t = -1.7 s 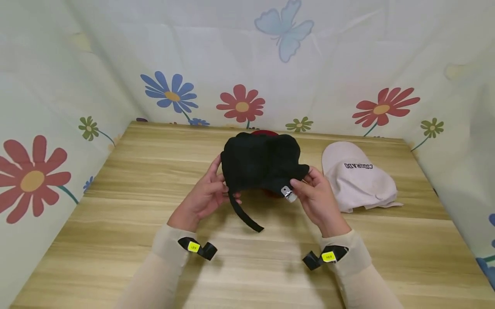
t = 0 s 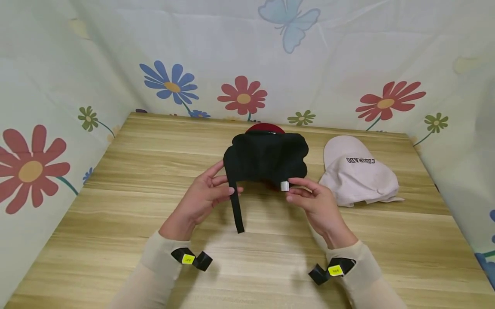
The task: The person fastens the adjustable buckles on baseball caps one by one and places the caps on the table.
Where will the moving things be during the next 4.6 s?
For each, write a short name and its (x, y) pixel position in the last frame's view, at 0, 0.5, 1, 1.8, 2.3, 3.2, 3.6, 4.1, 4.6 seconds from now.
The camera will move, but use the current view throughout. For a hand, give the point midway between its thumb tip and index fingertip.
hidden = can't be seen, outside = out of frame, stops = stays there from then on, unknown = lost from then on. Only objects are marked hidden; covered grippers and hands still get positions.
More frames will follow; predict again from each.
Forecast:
left hand: (229, 172) (232, 171) (229, 168) (232, 163) (233, 162) (240, 168) (243, 171) (239, 172) (235, 171)
right hand: (281, 189) (279, 185) (281, 189) (283, 190) (278, 193) (277, 188) (273, 189) (274, 189) (271, 178)

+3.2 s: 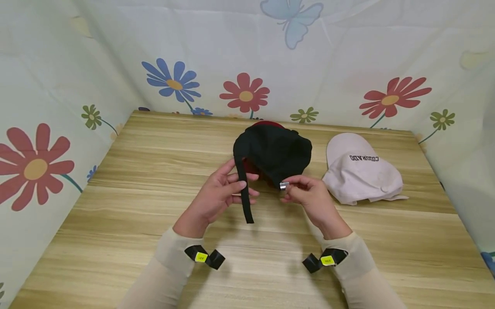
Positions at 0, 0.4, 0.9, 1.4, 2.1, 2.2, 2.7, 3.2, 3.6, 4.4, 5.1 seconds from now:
black baseball cap: (272, 153) (273, 150) (267, 153) (263, 151) (258, 148) (258, 148) (258, 148) (262, 148) (263, 148) stops
left hand: (242, 166) (245, 169) (241, 171) (237, 169) (234, 166) (233, 164) (234, 165) (230, 173) (235, 176) (247, 167) (253, 164)
right hand: (279, 186) (275, 187) (276, 187) (273, 176) (266, 176) (266, 176) (266, 176) (270, 175) (270, 175) (272, 174) (275, 172)

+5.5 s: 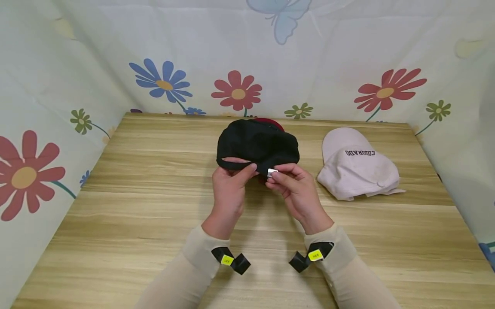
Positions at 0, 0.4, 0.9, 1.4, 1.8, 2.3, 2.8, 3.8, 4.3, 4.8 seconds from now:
left hand: (247, 162) (248, 166) (252, 168) (257, 170) (259, 171) (259, 172) (261, 173) (233, 162) (230, 154) (234, 150)

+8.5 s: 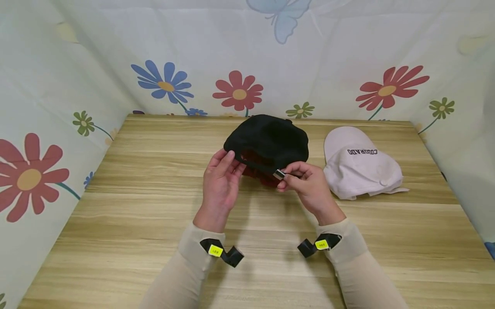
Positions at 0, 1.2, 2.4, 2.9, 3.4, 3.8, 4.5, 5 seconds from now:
black baseball cap: (266, 142) (270, 143) (275, 145) (273, 144) (276, 145) stops
left hand: (227, 151) (233, 153) (241, 157) (242, 158) (248, 159) stops

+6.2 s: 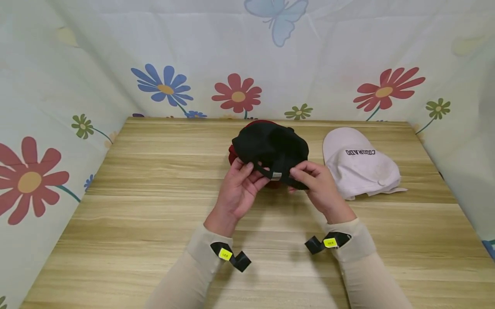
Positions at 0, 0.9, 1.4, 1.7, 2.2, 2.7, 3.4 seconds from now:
black baseball cap: (271, 151) (272, 151) (273, 157) (273, 155) (257, 143) (214, 126) (179, 150)
left hand: (248, 159) (244, 155) (230, 140) (234, 144) (216, 137) (175, 133) (142, 156)
right hand: (285, 173) (295, 165) (300, 164) (300, 161) (287, 142) (243, 133) (206, 142)

